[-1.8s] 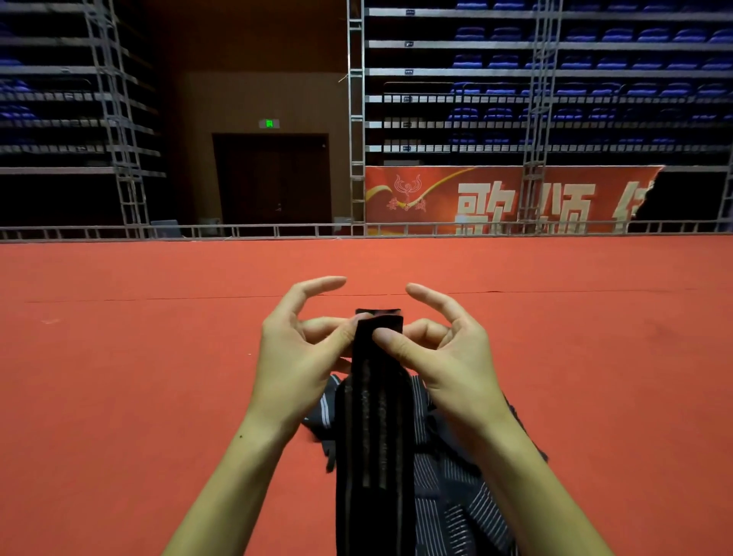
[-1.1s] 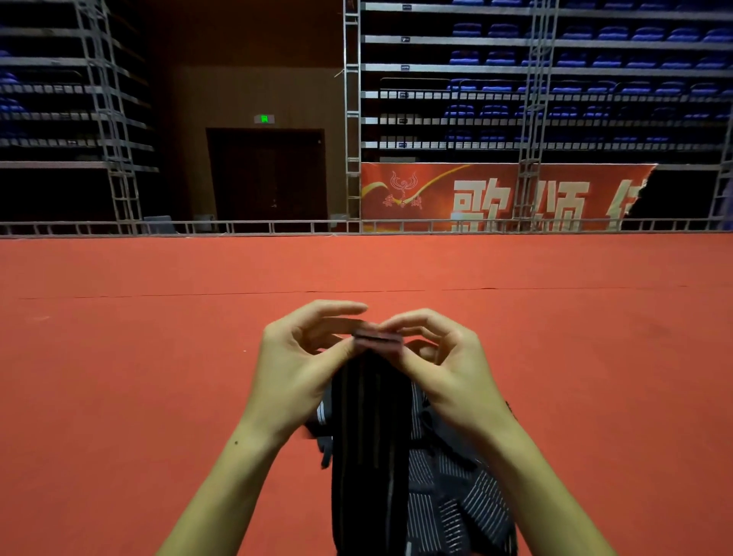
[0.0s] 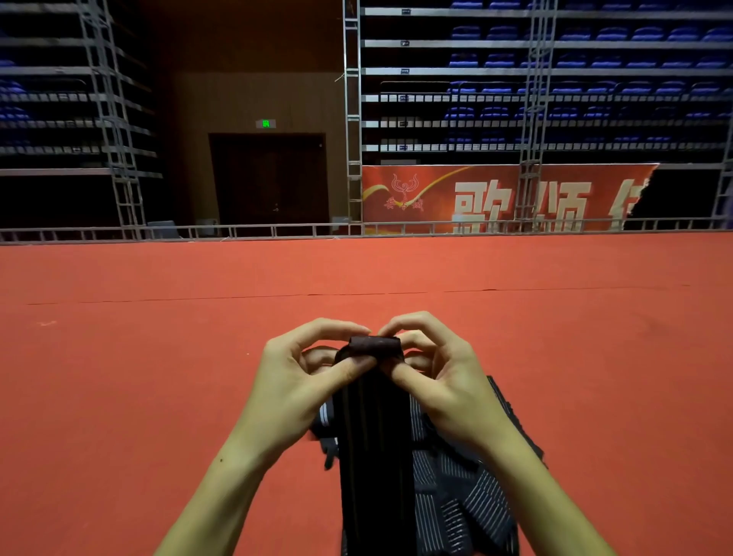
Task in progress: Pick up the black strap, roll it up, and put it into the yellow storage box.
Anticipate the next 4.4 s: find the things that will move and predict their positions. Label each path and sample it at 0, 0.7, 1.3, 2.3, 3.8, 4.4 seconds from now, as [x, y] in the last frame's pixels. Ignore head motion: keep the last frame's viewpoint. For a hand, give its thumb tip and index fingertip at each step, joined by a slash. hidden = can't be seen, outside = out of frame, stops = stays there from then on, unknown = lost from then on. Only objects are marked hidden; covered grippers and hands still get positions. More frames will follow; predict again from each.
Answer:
black strap with grey center stripe: [377, 430] [373, 453] [377, 504] outside hidden hidden
left hand: [365, 362]/[363, 337] [370, 392]/[367, 362] [362, 367]/[372, 370] outside unknown
right hand: [386, 360]/[386, 335] [394, 393]/[396, 350] [405, 405]/[408, 384] outside unknown

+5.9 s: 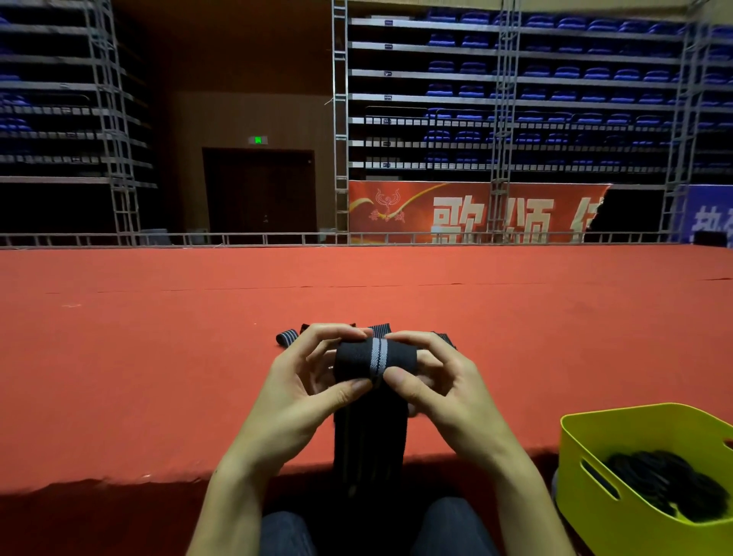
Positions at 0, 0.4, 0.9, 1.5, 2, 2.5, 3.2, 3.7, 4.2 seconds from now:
black strap with grey center stripe: [373, 378] [375, 375] [375, 366] [372, 367] [372, 364] [379, 366] [522, 354] [647, 397] [603, 446]
left hand: [364, 386]/[358, 345] [362, 358]/[363, 322] [359, 368]/[352, 319] [363, 348]/[355, 322] [364, 393]/[351, 321] [369, 383]/[362, 331] [507, 374]/[499, 335] [622, 408]/[613, 384] [585, 417]/[584, 397]
right hand: [390, 372]/[389, 339] [395, 399]/[398, 347] [394, 370]/[400, 324] [393, 387]/[393, 344] [384, 378]/[393, 332] [390, 401]/[400, 337] [530, 383]/[540, 341] [653, 419]/[658, 386] [594, 460]/[594, 430]

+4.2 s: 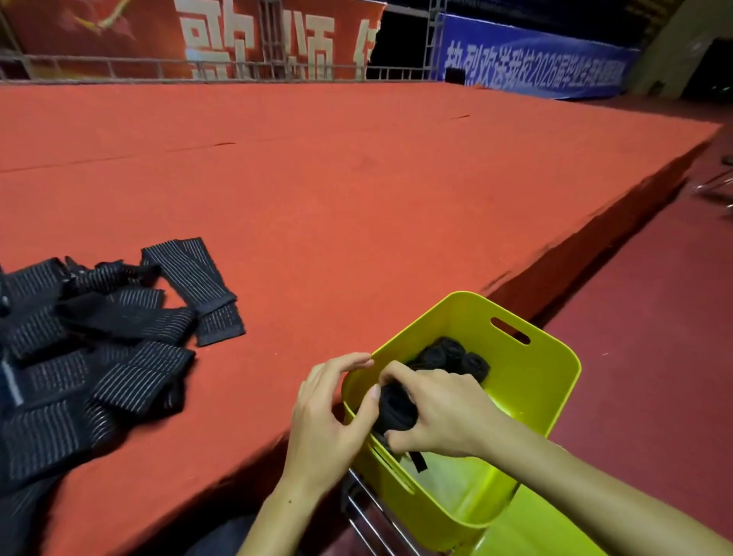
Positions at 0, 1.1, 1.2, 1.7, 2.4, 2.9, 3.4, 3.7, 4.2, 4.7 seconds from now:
black strap with grey center stripe: [396, 409] [383, 422] [385, 422] [382, 424] hidden hidden hidden hidden hidden hidden
black strap with multiple grey stripes: [9, 384] [9, 384] [9, 384] [9, 384] [9, 384] [9, 384] outside outside outside outside
left hand: [373, 388]/[371, 357] [371, 431]/[357, 377] [367, 430]/[354, 377] [300, 407]/[279, 353] outside outside outside outside outside outside
right hand: [386, 436]/[385, 384] [371, 439]/[384, 395] [372, 438]/[387, 392] [361, 369]/[377, 339] outside outside outside outside outside outside

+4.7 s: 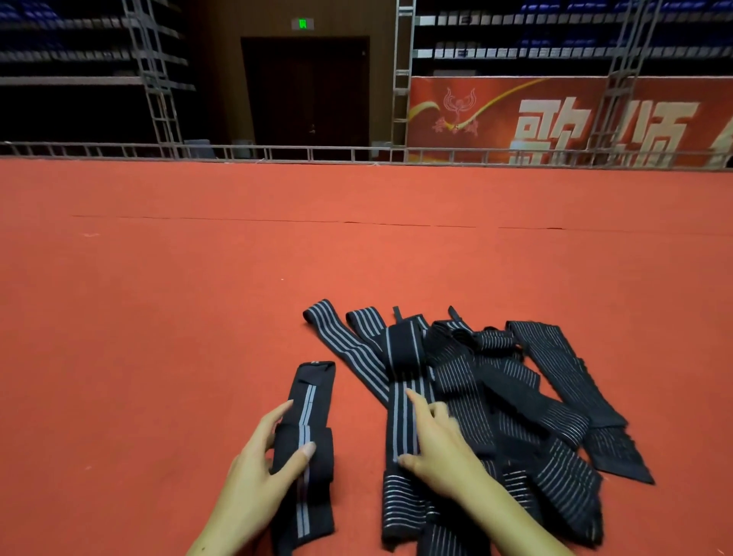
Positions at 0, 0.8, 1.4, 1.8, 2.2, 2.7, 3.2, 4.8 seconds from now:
black strap with grey center stripe: [305, 453] [299, 453] [319, 451] [333, 440] [332, 446] [319, 460] [317, 445] [343, 438]
black strap with multiple grey stripes: [407, 395] [388, 403] [386, 401] [391, 391] [376, 442] [377, 391] [355, 412] [377, 456]
left hand: [312, 448]/[294, 401] [289, 445]/[287, 400] [326, 447]/[319, 395] [365, 465]/[337, 392] [334, 485]/[335, 406] [326, 453]/[310, 412] [347, 433]/[316, 399] [388, 463]/[343, 348]
right hand: [395, 455]/[407, 384] [368, 451]/[369, 390] [361, 483]/[343, 396] [337, 494]/[364, 382] [391, 457]/[402, 404] [375, 423]/[390, 353] [344, 486]/[373, 398] [383, 411]/[435, 338]

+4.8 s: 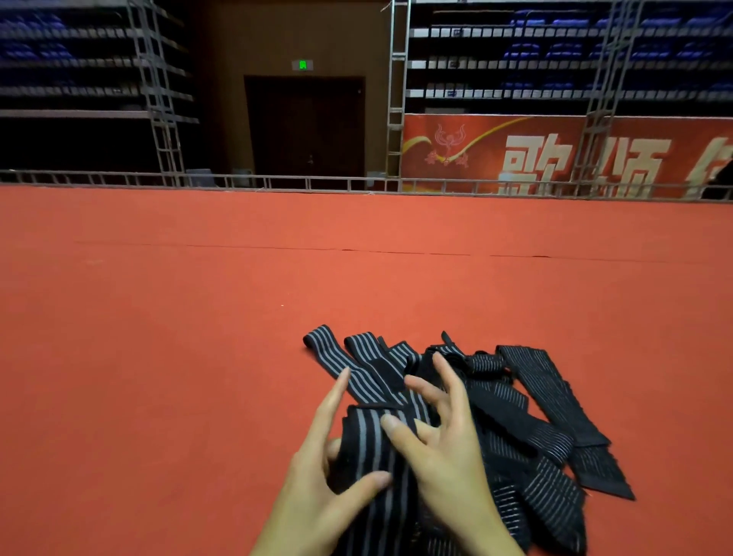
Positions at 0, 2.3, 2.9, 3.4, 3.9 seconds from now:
black strap with grey center stripe: [345, 453] outside [437, 522] outside outside
black strap with multiple grey stripes: [378, 464] outside outside outside outside
left hand: [388, 469]/[348, 365] outside/[494, 477] [340, 396]/[308, 378] outside/[490, 436] [472, 513]/[486, 425]
right hand: [383, 423]/[428, 358] outside/[620, 413] outside/[587, 401] [477, 540]/[563, 409] outside/[576, 439]

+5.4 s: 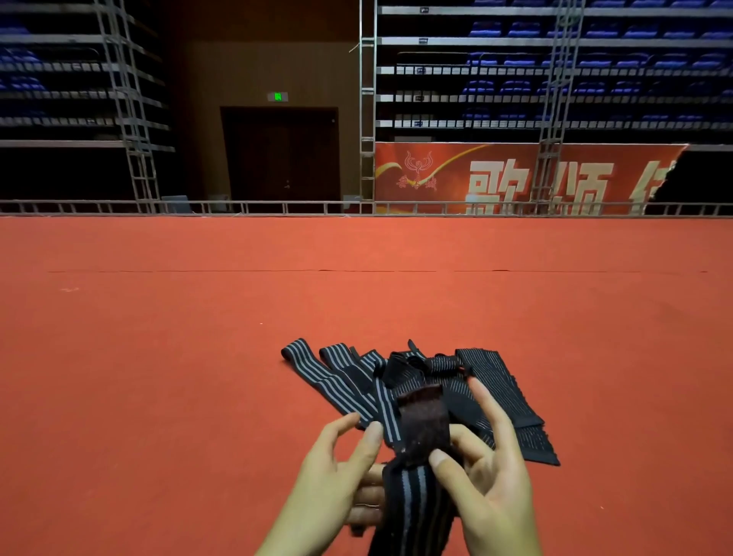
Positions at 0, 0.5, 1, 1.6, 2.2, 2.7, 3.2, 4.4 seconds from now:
black strap with grey center stripe: [386, 504] [376, 427] [369, 495] [369, 501] [396, 411] [399, 403] [388, 418] outside
black strap with multiple grey stripes: [419, 481] [427, 467] [411, 452] [413, 476] [406, 472] [394, 470] [384, 492] outside
left hand: [388, 436]/[372, 417] [392, 390]/[347, 350] [394, 403]/[398, 375] [413, 439]/[412, 393] [403, 418]/[400, 394] [403, 407]/[401, 386] [396, 432]/[385, 400] outside
right hand: [431, 459]/[464, 378] [456, 441]/[485, 382] [434, 404]/[470, 353] [433, 408]/[474, 330] [438, 413]/[442, 345] [422, 416]/[406, 382] [424, 428]/[403, 412] outside/[490, 555]

